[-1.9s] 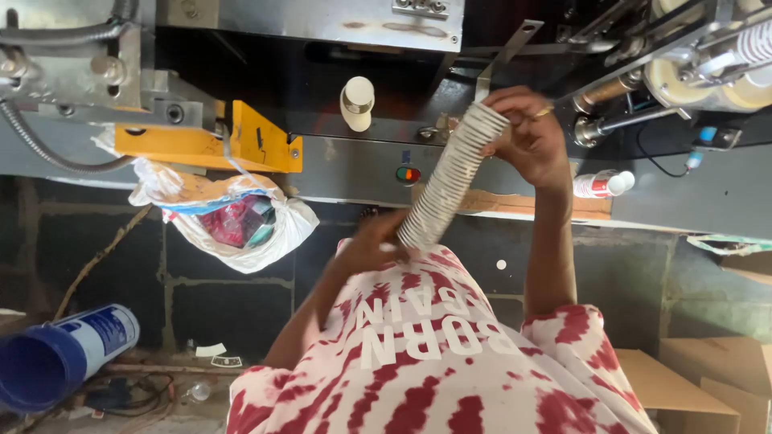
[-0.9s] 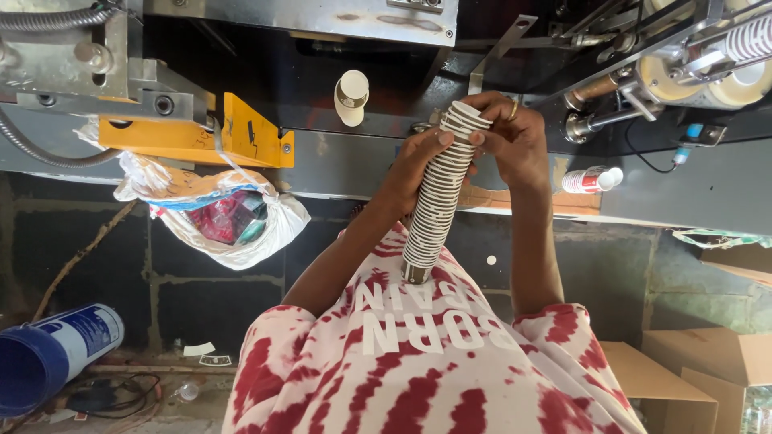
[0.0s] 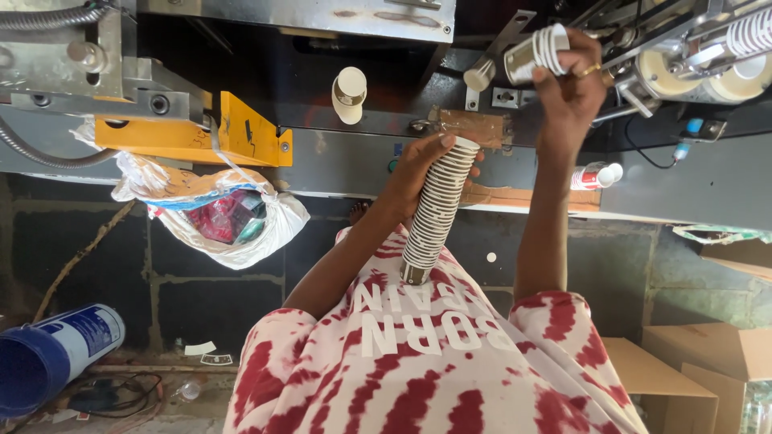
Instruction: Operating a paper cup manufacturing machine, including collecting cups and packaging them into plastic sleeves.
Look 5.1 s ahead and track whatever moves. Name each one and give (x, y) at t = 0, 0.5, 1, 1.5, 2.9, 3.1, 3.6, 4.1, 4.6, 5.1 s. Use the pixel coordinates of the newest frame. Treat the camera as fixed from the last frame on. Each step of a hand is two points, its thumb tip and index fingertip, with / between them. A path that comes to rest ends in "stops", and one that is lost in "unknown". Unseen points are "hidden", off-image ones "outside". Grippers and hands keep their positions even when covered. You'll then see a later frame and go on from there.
long stack of brown paper cups: (438, 209) (460, 197) (378, 121) (378, 86) (383, 94) (391, 89) (383, 96) stops
stack of brown paper cups: (349, 94) (349, 94) (349, 94) (339, 78) (339, 85) (346, 90) (350, 93) stops
short bunch of brown paper cups: (537, 54) hidden hidden hidden (418, 21) (418, 21) (418, 21) (421, 19) (397, 54) (387, 79)
left hand: (449, 137)/(470, 142) (421, 260)/(417, 206) (423, 138)/(425, 115) (374, 100)/(325, 65) (360, 90)/(340, 57) (365, 95)/(345, 58) (372, 98)/(357, 64) (371, 93)/(358, 59) (368, 96)/(355, 62) (368, 101)/(357, 66)
right hand: (534, 69)/(541, 64) (516, 176)/(511, 139) (391, 142)/(398, 118) (371, 106)/(378, 91) (374, 111)/(404, 61) (373, 114)/(384, 87) (376, 92)/(382, 63) (407, 41)/(429, 6) (382, 73)/(408, 38) (373, 101)/(387, 75)

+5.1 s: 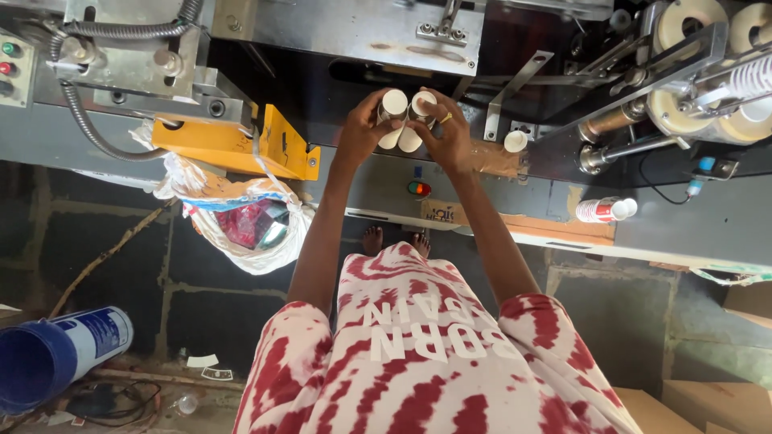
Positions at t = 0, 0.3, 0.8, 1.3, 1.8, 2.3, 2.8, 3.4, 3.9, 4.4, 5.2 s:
long stack of brown paper cups: (416, 122) (414, 124) (414, 139) stops
stack of brown paper cups: (391, 117) (389, 117) (381, 135) stops
clear plastic sleeve with green print: hidden hidden hidden hidden hidden hidden (275, 231) (237, 248) (188, 333) (436, 218) (405, 210)
left hand: (401, 124)/(394, 92) (404, 124)/(393, 88) (291, 231)/(288, 231) (266, 232)/(269, 229) (268, 235)/(264, 242) (263, 245)/(265, 242) (273, 235)/(266, 226) (232, 253)/(228, 259) (149, 350)/(152, 335) (386, 286)/(396, 277) (357, 216)/(355, 219)
right hand: (406, 124)/(422, 102) (407, 125)/(419, 103) (457, 170)/(461, 167) (391, 208)/(390, 202) (287, 255)/(271, 213) (270, 252)/(260, 223) (278, 238)/(276, 223) (276, 241)/(275, 232) (301, 285)/(259, 230) (459, 175)/(454, 193) (473, 259)/(478, 247)

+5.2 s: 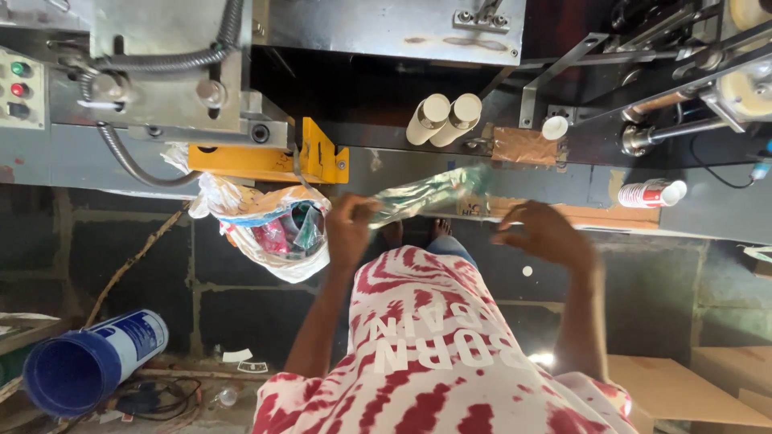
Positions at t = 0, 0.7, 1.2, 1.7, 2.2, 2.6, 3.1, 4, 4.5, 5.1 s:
long stack of brown paper cups: (457, 121) (457, 121) (457, 121) (457, 121) (432, 133) (432, 178) (440, 207) (451, 209) (450, 237) hidden
clear plastic sleeve with green print: (425, 195) (448, 204) (434, 234) (466, 208) (476, 164) (442, 196) (456, 200) (452, 199) (450, 229) (458, 204)
left hand: (376, 203)/(373, 205) (429, 221)/(434, 219) (424, 307)/(405, 293) (462, 208)/(444, 174) (412, 136)/(418, 142) (405, 155)/(407, 159) (464, 177)/(467, 169) (445, 185)/(449, 185) (447, 229)/(454, 223) (456, 213)/(459, 218)
right hand: (496, 243)/(501, 230) (438, 263)/(438, 255) (471, 322)/(484, 309) (470, 174)/(465, 181) (427, 95)/(436, 103) (414, 136)/(421, 126) (434, 214)/(437, 195) (467, 206)/(469, 197) (451, 199)/(448, 199) (466, 206)/(460, 207)

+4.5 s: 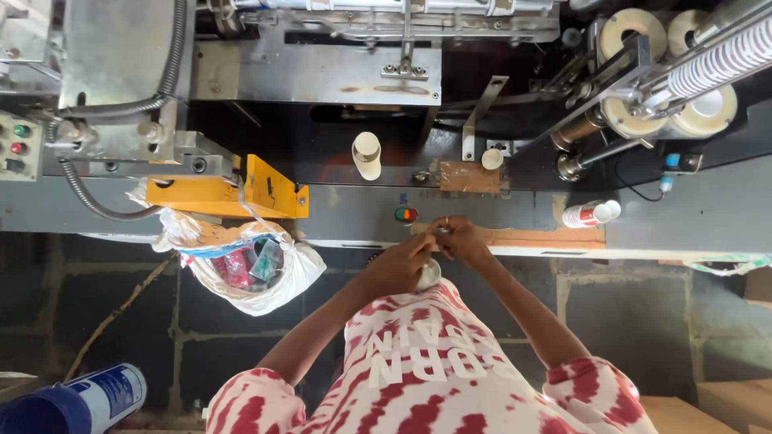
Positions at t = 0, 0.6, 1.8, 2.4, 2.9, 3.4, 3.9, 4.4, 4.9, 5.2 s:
clear plastic sleeve with green print: (428, 265) (437, 241) (544, 289) hidden hidden hidden hidden hidden hidden hidden
clear plastic sleeve with green print: hidden hidden hidden hidden (265, 259) (406, 226) (478, 207) (420, 250) (424, 230) (448, 219)
bundle of green-printed plastic sleeves: (267, 262) (267, 262) (267, 262) (257, 270) (258, 262) (277, 276) (296, 272) (265, 239) stops
left hand: (424, 266)/(430, 259) (436, 249)/(439, 253) (456, 259)/(462, 257) (264, 282)/(258, 282) (273, 282)/(287, 271) (371, 290)/(374, 286) (293, 248)/(296, 245) (384, 240)/(389, 188) (412, 219)/(409, 222) (434, 238)/(417, 233)
right hand: (428, 236)/(424, 237) (445, 242)/(439, 243) (562, 332)/(563, 315) (448, 322)/(447, 314) (387, 271)/(379, 244) (406, 214)/(399, 216) (526, 178)/(512, 182) (425, 265)/(432, 259) (428, 246)/(440, 225) (426, 258)/(440, 241)

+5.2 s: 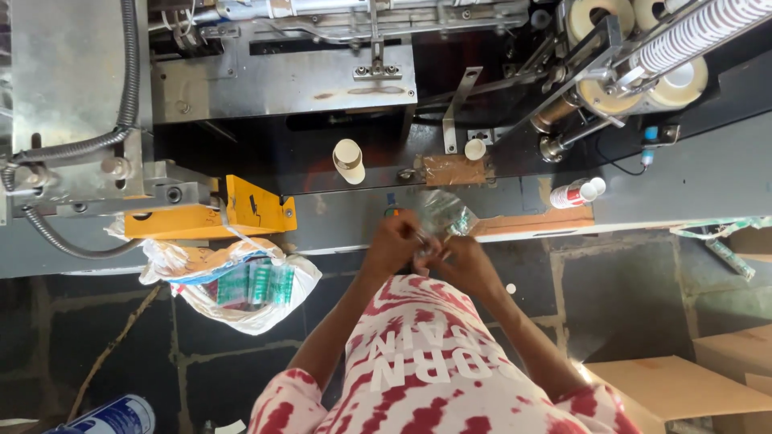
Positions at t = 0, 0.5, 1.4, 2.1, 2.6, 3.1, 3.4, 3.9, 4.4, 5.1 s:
clear plastic sleeve with green print: (442, 217) (430, 246) (440, 237) (437, 236) (409, 247) (383, 244) (378, 237) (384, 218) (410, 230) (438, 223)
long stack of white paper cups: (690, 33) (690, 33) hidden hidden hidden (416, 195) (408, 213) (411, 215) (410, 225) (412, 252)
left hand: (429, 238)/(412, 234) (424, 243)/(437, 231) (462, 279)/(469, 276) (419, 255)/(428, 248) (386, 248)/(395, 232) (394, 248)/(388, 217) (399, 241)/(382, 212) (398, 246)/(384, 215) (423, 250)/(414, 213) (426, 250)/(424, 230)
right hand: (424, 258)/(435, 240) (442, 255)/(442, 255) unknown

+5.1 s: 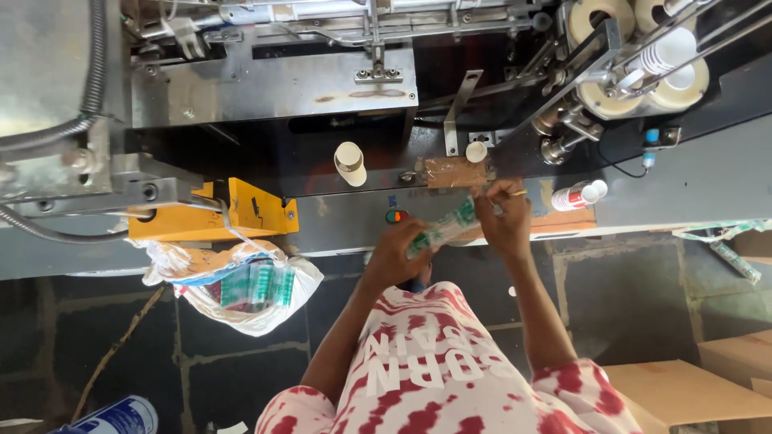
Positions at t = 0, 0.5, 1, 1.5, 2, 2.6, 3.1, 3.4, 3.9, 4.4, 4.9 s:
clear plastic sleeve with green print: (446, 227) (397, 246) (419, 231) (482, 241) (470, 251) (448, 252) (437, 232) (455, 237) (436, 249) (427, 263) (472, 258)
long stack of white paper cups: (420, 256) (353, 259) (364, 271) (495, 238) (474, 253) (448, 255) (448, 232) (471, 245) (441, 252) (428, 267) (434, 267)
left hand: (434, 253)/(432, 234) (424, 247)/(422, 241) (435, 248)/(434, 236) (438, 242)/(450, 232) (442, 239)/(451, 230) (431, 232)/(439, 220) (426, 226)/(428, 219) (431, 229)/(433, 223) (430, 253)/(429, 251) (430, 234)/(436, 239) (477, 253)/(477, 257)
right hand: (477, 193)/(485, 199) (438, 255)/(431, 249) (445, 244)/(443, 212) (450, 251)/(444, 254) (456, 224)/(451, 220) (448, 225)/(449, 217) (433, 234)/(434, 219) (437, 230)/(435, 224) (440, 245)/(444, 236) (437, 249)/(437, 239) (511, 231)/(507, 235)

